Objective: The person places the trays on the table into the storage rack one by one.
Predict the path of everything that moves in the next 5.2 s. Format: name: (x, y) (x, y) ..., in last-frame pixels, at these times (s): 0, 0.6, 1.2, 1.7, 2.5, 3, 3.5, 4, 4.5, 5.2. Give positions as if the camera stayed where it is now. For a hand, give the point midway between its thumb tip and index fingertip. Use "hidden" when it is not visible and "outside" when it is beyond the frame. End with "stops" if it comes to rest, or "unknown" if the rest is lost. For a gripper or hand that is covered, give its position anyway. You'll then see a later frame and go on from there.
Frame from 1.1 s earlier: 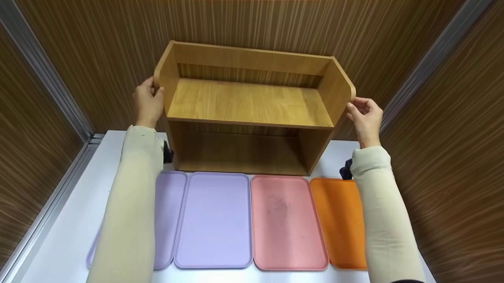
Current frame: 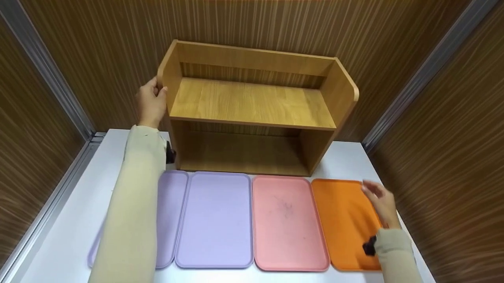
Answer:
orange tray: (351, 223) (351, 223) (351, 223) (352, 223) (355, 224) (353, 221) (331, 217) (317, 217) (294, 210) (271, 197)
right hand: (366, 183) (382, 214) (387, 227) (391, 231) (396, 229) (391, 222) (370, 212) (356, 210) (336, 201) (318, 186)

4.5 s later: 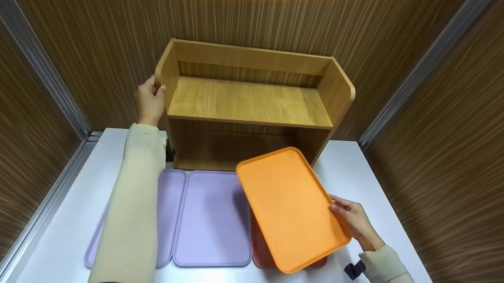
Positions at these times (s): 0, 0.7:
orange tray: (292, 208) (270, 195)
right hand: (333, 198) (315, 183)

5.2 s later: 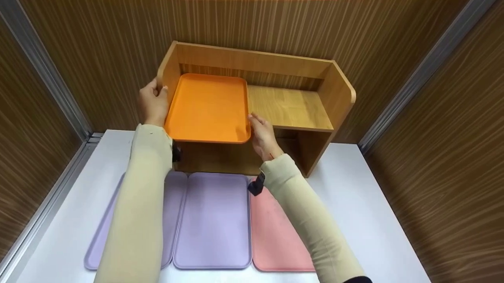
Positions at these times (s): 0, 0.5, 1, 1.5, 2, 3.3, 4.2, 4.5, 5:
pink tray: (277, 227) (277, 227) (277, 227) (277, 227) (277, 227) (289, 223) (296, 219) (300, 215) (314, 202)
right hand: (254, 113) (270, 123) (289, 163) (309, 192) (319, 215) (325, 223) (331, 214) (337, 211) (352, 200)

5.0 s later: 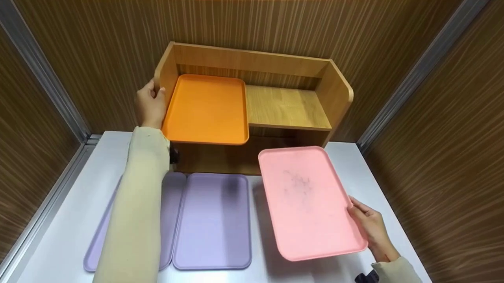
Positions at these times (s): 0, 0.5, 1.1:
pink tray: (310, 200) (317, 191) (317, 155)
right hand: (351, 198) (363, 189) (362, 157)

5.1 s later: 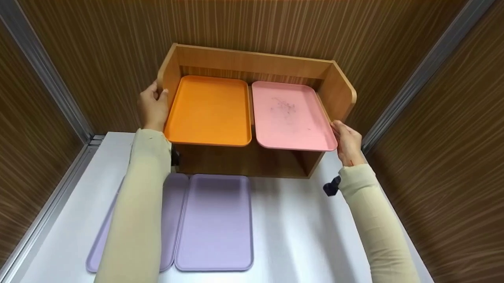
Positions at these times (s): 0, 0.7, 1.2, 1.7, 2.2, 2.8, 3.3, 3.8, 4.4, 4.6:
lavender tray: (216, 221) (216, 221) (216, 221) (216, 221) (216, 221) (216, 221) (221, 223) (228, 223) (238, 221) (242, 217)
right hand: (339, 120) (332, 149) (301, 171) (267, 204) (256, 223) (255, 230) (261, 228) (269, 224) (280, 219) (285, 216)

